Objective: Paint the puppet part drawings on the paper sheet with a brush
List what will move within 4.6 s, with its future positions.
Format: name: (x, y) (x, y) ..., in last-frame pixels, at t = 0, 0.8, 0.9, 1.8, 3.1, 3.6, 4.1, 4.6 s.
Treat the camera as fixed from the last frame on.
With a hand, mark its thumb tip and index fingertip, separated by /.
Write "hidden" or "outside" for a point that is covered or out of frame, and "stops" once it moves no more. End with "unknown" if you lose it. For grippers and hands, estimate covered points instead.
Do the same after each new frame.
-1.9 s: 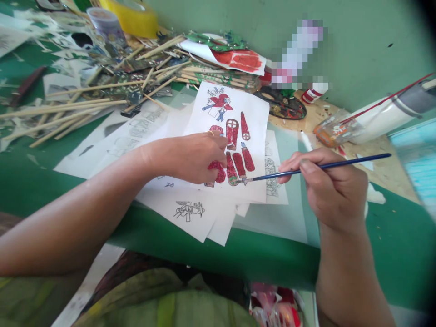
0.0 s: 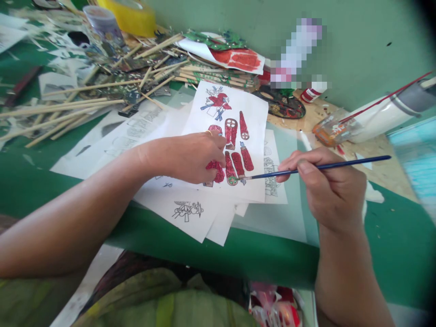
blue paintbrush: (315, 168) (314, 167) (314, 167) (331, 156) (302, 146) (280, 141) (291, 162) (299, 129)
paper sheet with red puppet part drawings: (225, 145) (225, 145) (225, 145) (225, 145) (220, 145) (219, 146) (217, 166) (216, 164)
left hand: (212, 170)/(211, 176) (211, 171)/(210, 177) (211, 171)/(210, 177) (215, 161)/(215, 174) (189, 114)/(207, 104) (186, 106)/(196, 98) (190, 123)/(195, 125) (197, 130)/(192, 135)
right hand: (299, 164)/(289, 173) (299, 163)/(289, 172) (299, 163)/(289, 172) (329, 146)/(313, 157) (308, 137)/(310, 142) (293, 132)/(295, 139) (309, 155)/(310, 162) (313, 111)/(310, 122)

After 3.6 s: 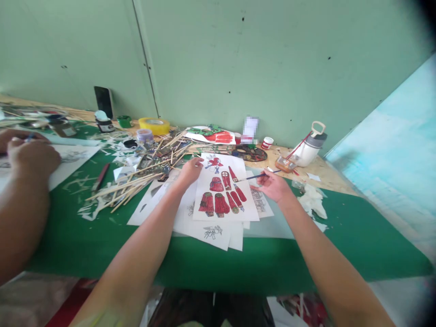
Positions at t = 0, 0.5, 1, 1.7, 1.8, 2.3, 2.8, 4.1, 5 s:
blue paintbrush: (258, 176) (267, 186) (264, 168) (274, 170) (273, 171) (267, 172) stops
paper sheet with red puppet part drawings: (223, 187) (224, 201) stops
left hand: (200, 168)/(203, 162) (204, 177)/(206, 178) (210, 180)/(205, 184) (218, 181)/(223, 183) (218, 182)/(222, 183) (218, 184)/(224, 188) (220, 185)/(224, 191) (221, 183)/(224, 187) (219, 183)/(224, 187)
right hand: (263, 170)/(264, 174) (274, 180)/(275, 184) (266, 159)/(267, 164) (276, 164)/(276, 166) (274, 164)/(275, 167) (265, 168)/(264, 173) (261, 171)/(260, 177) stops

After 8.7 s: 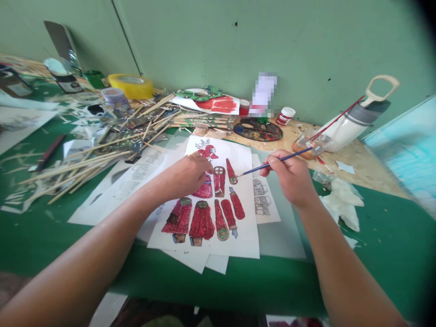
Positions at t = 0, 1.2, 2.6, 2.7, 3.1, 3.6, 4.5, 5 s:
left hand: (204, 172)/(212, 176) (204, 173)/(211, 177) (210, 198)/(212, 181) stops

